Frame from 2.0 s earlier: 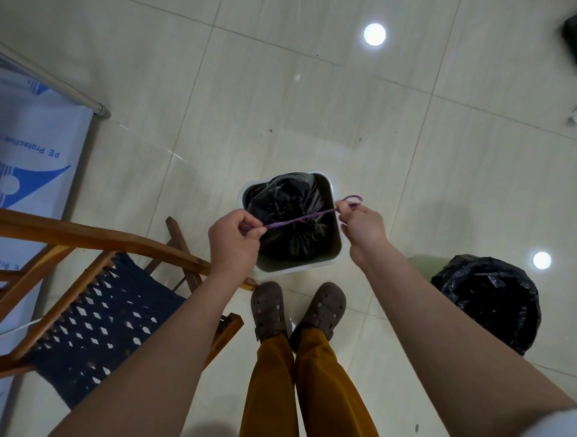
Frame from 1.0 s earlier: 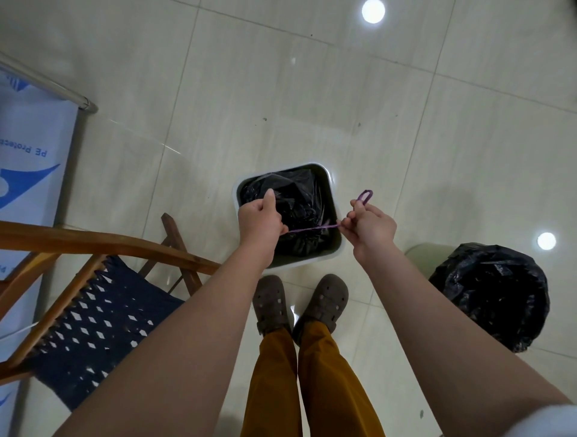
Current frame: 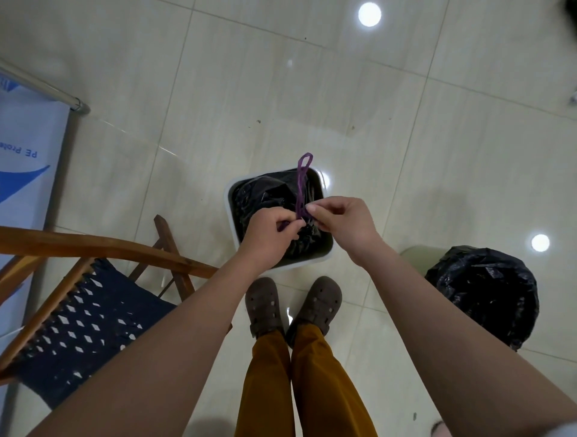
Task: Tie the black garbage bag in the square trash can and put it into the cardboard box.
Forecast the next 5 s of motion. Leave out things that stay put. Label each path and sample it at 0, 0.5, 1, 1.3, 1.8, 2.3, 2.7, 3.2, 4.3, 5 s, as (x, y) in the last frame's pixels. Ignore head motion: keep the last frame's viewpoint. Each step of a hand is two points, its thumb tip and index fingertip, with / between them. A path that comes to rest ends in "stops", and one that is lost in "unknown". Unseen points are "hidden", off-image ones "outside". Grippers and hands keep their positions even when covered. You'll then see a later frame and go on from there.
filled black garbage bag with purple drawstring: (278, 198) (277, 194) (275, 196) (272, 196) (270, 198) (271, 201) (273, 204) (277, 211) (279, 217) (282, 205)
left hand: (301, 221)/(304, 227) (292, 217)/(294, 213) (288, 230)/(287, 218) (285, 227)/(283, 220) (279, 229)/(285, 227) (296, 240)/(296, 226) (294, 232)/(288, 234) (273, 231)/(268, 229) (247, 212)/(248, 205) (220, 192)/(217, 182)
right hand: (308, 206)/(305, 203) (297, 226)/(302, 214) (294, 226)/(294, 219) (294, 224)/(290, 215) (300, 231)/(288, 223) (301, 235)/(304, 228) (305, 234)/(306, 229) (333, 209)/(321, 202) (313, 238)/(313, 228) (348, 239)/(343, 238)

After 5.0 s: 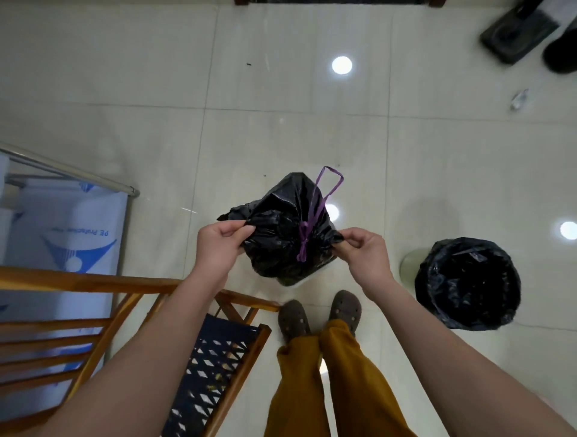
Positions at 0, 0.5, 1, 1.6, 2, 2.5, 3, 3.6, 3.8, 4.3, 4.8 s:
filled black garbage bag with purple drawstring: (288, 227) (358, 253) hidden hidden hidden hidden hidden hidden hidden hidden hidden
left hand: (251, 226)/(249, 221) (273, 219)/(274, 211) outside unknown
right hand: (332, 241)/(330, 241) (406, 297)/(424, 268) outside unknown

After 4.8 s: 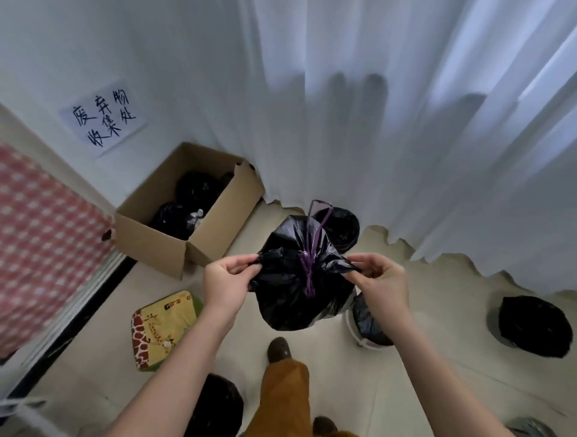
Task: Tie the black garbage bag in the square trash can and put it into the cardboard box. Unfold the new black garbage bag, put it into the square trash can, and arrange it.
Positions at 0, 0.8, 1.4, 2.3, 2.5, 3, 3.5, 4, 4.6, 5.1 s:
filled black garbage bag with purple drawstring: (298, 275) (251, 130) (189, 121) (194, 183) (192, 181) (188, 183) stops
left hand: (258, 267)/(259, 257) (222, 115)/(219, 107) (160, 110)/(155, 105) (179, 185)/(177, 185) (179, 184)/(177, 183) (178, 189)/(176, 186) (171, 190)/(168, 190) (179, 196)/(154, 199) (200, 236)/(178, 253) (244, 279)/(238, 311)
right hand: (342, 272)/(346, 261) (277, 116)/(277, 107) (207, 102)/(203, 93) (204, 172)/(201, 167) (200, 168)/(196, 163) (198, 170)/(192, 164) (190, 169)/(183, 164) (182, 181)/(163, 170) (191, 225)/(168, 226) (226, 263)/(201, 278)

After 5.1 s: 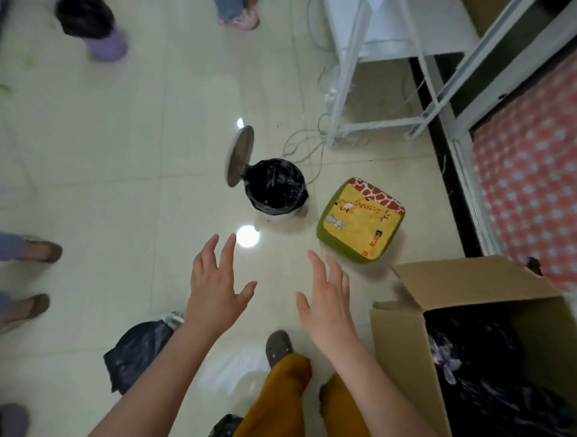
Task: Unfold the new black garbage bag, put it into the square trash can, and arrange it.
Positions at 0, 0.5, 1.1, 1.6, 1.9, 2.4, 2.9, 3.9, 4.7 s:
new empty black garbage bag: (133, 353) (133, 353) (133, 353) (133, 353) (141, 358) (118, 335) (59, 277) outside outside
left hand: (254, 279)/(230, 233) (112, 303)/(64, 279) (107, 375)/(72, 383) (146, 367)/(124, 359) (160, 369)/(141, 364) (131, 360)/(117, 348) (26, 302)/(22, 293) outside outside
right hand: (297, 288)/(312, 245) (171, 276)/(164, 232) (116, 326)/(99, 311) (155, 351)/(138, 345) (164, 348)/(156, 339) (147, 335)/(142, 323) (86, 260)/(75, 255) outside outside

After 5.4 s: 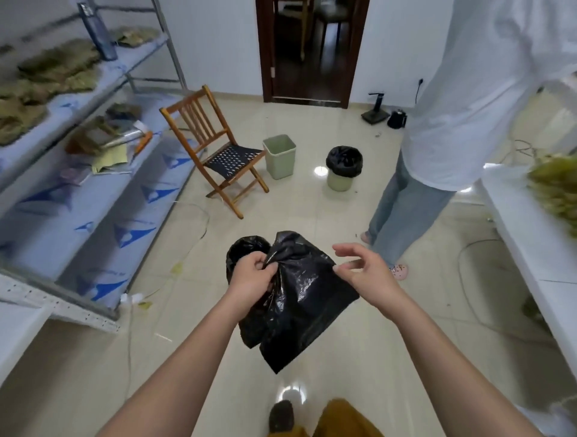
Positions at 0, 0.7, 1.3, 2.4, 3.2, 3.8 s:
new empty black garbage bag: (296, 296) (300, 146) (293, 94) (287, 47) (288, 22) (288, 19)
left hand: (276, 264)/(274, 270) (291, 129)/(296, 125) (283, 81)/(284, 83) (273, 41)/(271, 38) (281, 14)/(281, 11) (281, 8)/(279, 11)
right hand: (334, 267)/(332, 249) (303, 139)/(305, 125) (300, 87)/(298, 80) (297, 40)/(297, 43) (294, 14)/(298, 13) (293, 17)/(291, 14)

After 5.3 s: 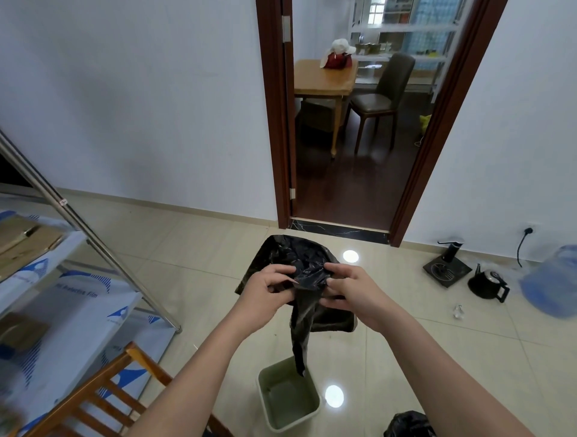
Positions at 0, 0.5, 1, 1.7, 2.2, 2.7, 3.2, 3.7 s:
new empty black garbage bag: (305, 284) (306, 324) (320, 339) (315, 349) (308, 335) (276, 332) (258, 334) (273, 331)
left hand: (298, 290)/(306, 284) (283, 273)/(293, 275) (304, 299)/(297, 296) (293, 309)/(294, 296) (278, 303)/(265, 297) (220, 325)/(217, 307) (186, 316)/(185, 314) (228, 318)/(223, 307)
right hand: (327, 283)/(323, 265) (292, 324)/(304, 302) (319, 293)/(317, 299) (304, 304)/(300, 300) (312, 300)/(319, 299) (334, 315)/(320, 296) (316, 303)/(324, 316) (321, 311)/(321, 309)

